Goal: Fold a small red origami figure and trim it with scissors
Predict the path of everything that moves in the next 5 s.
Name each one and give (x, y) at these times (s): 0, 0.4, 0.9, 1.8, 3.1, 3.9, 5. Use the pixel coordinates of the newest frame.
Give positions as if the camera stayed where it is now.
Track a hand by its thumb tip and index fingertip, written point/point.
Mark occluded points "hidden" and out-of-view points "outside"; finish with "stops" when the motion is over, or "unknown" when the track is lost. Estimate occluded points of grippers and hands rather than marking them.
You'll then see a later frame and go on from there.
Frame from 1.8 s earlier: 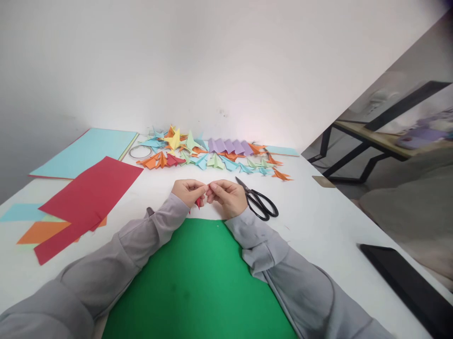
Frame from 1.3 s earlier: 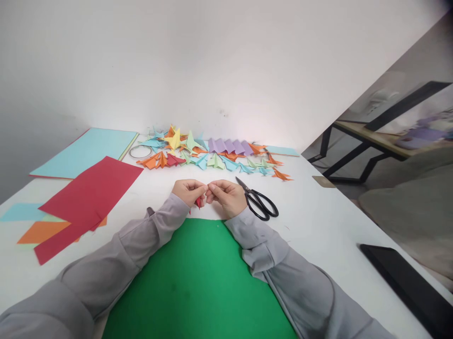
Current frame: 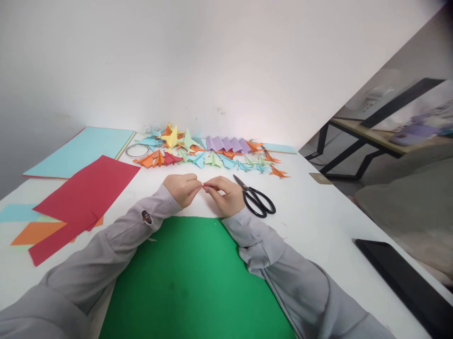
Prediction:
small red origami figure: (204, 186) (203, 187) (203, 186) (203, 189) (196, 187) (198, 188) (193, 206)
left hand: (201, 186)/(199, 189) (200, 187)/(199, 189) (199, 185)/(199, 188) (199, 188)/(200, 192) (201, 189)/(200, 187) (199, 190)/(201, 188) (195, 203)/(194, 203)
right hand: (205, 186)/(201, 188) (207, 186)/(202, 190) (204, 188)/(203, 186) (205, 190)/(203, 193) (205, 188)/(204, 190) (203, 190)/(198, 190) (199, 203)/(198, 202)

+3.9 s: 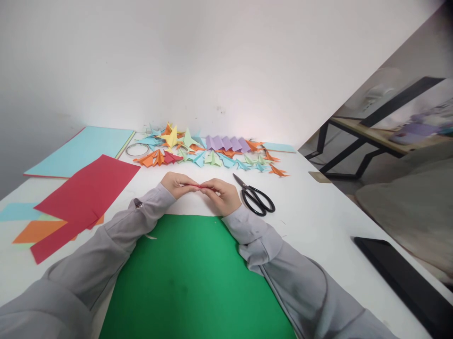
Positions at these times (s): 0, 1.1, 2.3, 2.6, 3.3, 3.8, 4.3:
small red origami figure: (197, 186) (193, 204) (195, 205) (195, 210) (195, 209) (194, 214) (190, 227)
left hand: (198, 189)/(201, 187) (194, 201)/(194, 202) (195, 207)/(198, 205) (195, 207)/(198, 209) (197, 209)/(197, 205) (200, 213)/(194, 215) (204, 215)/(193, 228)
right hand: (202, 189)/(198, 189) (199, 201)/(198, 201) (198, 208)/(196, 208) (197, 211)/(193, 210) (197, 208)/(197, 213) (196, 211)/(195, 215) (189, 223)/(195, 230)

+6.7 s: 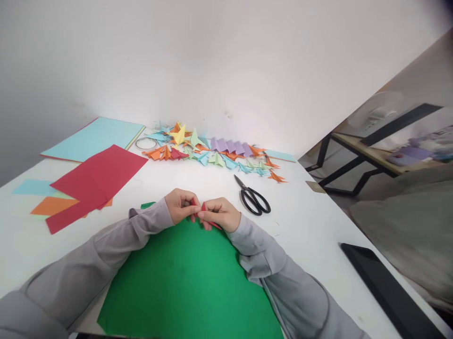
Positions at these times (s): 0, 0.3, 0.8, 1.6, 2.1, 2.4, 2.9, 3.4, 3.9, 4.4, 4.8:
small red origami figure: (200, 209) (203, 209) (208, 214) (200, 205) (200, 203) (198, 198) stops
left hand: (207, 213)/(198, 213) (206, 204)/(200, 206) (210, 217)/(203, 211) (206, 198)/(200, 199) (206, 201)/(200, 200) (204, 201)/(198, 197) (200, 195)/(198, 191) (201, 197)/(198, 192) (203, 205)/(200, 194) (201, 202)/(195, 200) (201, 202)/(196, 201)
right hand: (196, 214)/(202, 222) (199, 205)/(202, 218) (203, 205)/(208, 218) (200, 200)/(206, 213) (204, 194)/(206, 205) (206, 193)/(205, 204) (211, 189)/(210, 198) (199, 205)/(200, 199) (200, 199)/(204, 199) (203, 197)/(207, 190) (203, 198)/(206, 191)

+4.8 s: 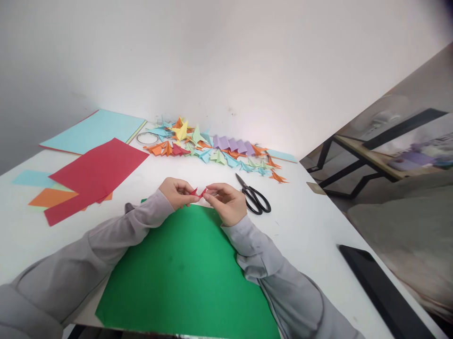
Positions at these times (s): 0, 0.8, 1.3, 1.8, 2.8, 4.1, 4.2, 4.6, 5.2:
left hand: (201, 199)/(196, 198) (200, 199)/(196, 198) (197, 197)/(197, 198) (194, 194)/(197, 197) (198, 198)/(201, 198) (203, 200)/(201, 196) (203, 200)/(201, 197) (205, 198)/(199, 194) (200, 198)/(200, 198)
right hand: (203, 195)/(207, 189) (205, 193)/(208, 194) (211, 187)/(214, 198) (204, 193)/(208, 201) (200, 199)/(203, 205) (201, 198)/(205, 198) (201, 198)/(206, 198) (201, 203)/(202, 193) (204, 195)/(205, 197)

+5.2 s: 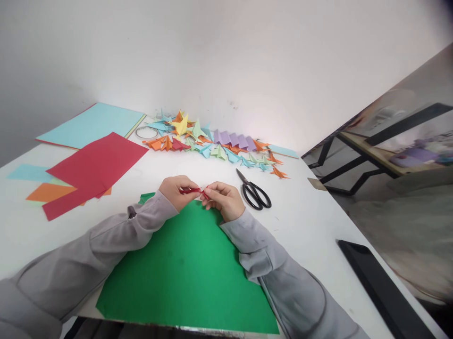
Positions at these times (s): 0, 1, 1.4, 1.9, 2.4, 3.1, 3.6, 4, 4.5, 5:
small red origami figure: (197, 191) (201, 199) (202, 199) (204, 196) (200, 189) (195, 190) stops
left hand: (200, 193)/(200, 193) (196, 196)/(202, 202) (196, 196)/(204, 200) (198, 195)/(205, 198) (198, 189)/(203, 191) (201, 189)/(201, 191) (199, 192)/(201, 194) (199, 192)/(201, 194) (197, 188)/(198, 190) (203, 199)/(203, 192)
right hand: (203, 190)/(204, 192) (200, 194)/(204, 198) (200, 194)/(205, 199) (205, 186)/(208, 195) (201, 193)/(201, 188) (204, 191)/(205, 187) (204, 187)/(202, 193) (207, 183)/(204, 188) (204, 186)/(202, 183) (203, 189)/(202, 191)

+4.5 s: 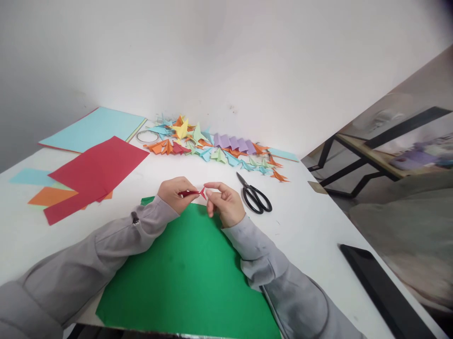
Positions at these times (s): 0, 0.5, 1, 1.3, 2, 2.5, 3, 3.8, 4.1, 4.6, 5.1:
small red origami figure: (196, 193) (196, 196) (198, 198) (195, 193) (197, 198) (202, 173) (206, 180) (207, 179) (205, 178) stops
left hand: (199, 193)/(199, 194) (205, 204)/(204, 196) (200, 199)/(199, 201) (201, 194)/(199, 193) (198, 193)/(201, 187) (203, 178)/(197, 173) (209, 181)/(202, 179) (213, 183)/(209, 178) (213, 183)/(208, 179) (212, 183)/(209, 180) (207, 183)/(206, 182)
right hand: (205, 190)/(203, 187) (204, 193)/(203, 196) (200, 199)/(201, 203) (205, 195)/(204, 198) (202, 201)/(198, 200) (202, 178)/(204, 181) (207, 179)/(211, 187) (207, 181)/(210, 178) (209, 180)/(209, 177) (210, 182)/(206, 177) (207, 183)/(203, 178)

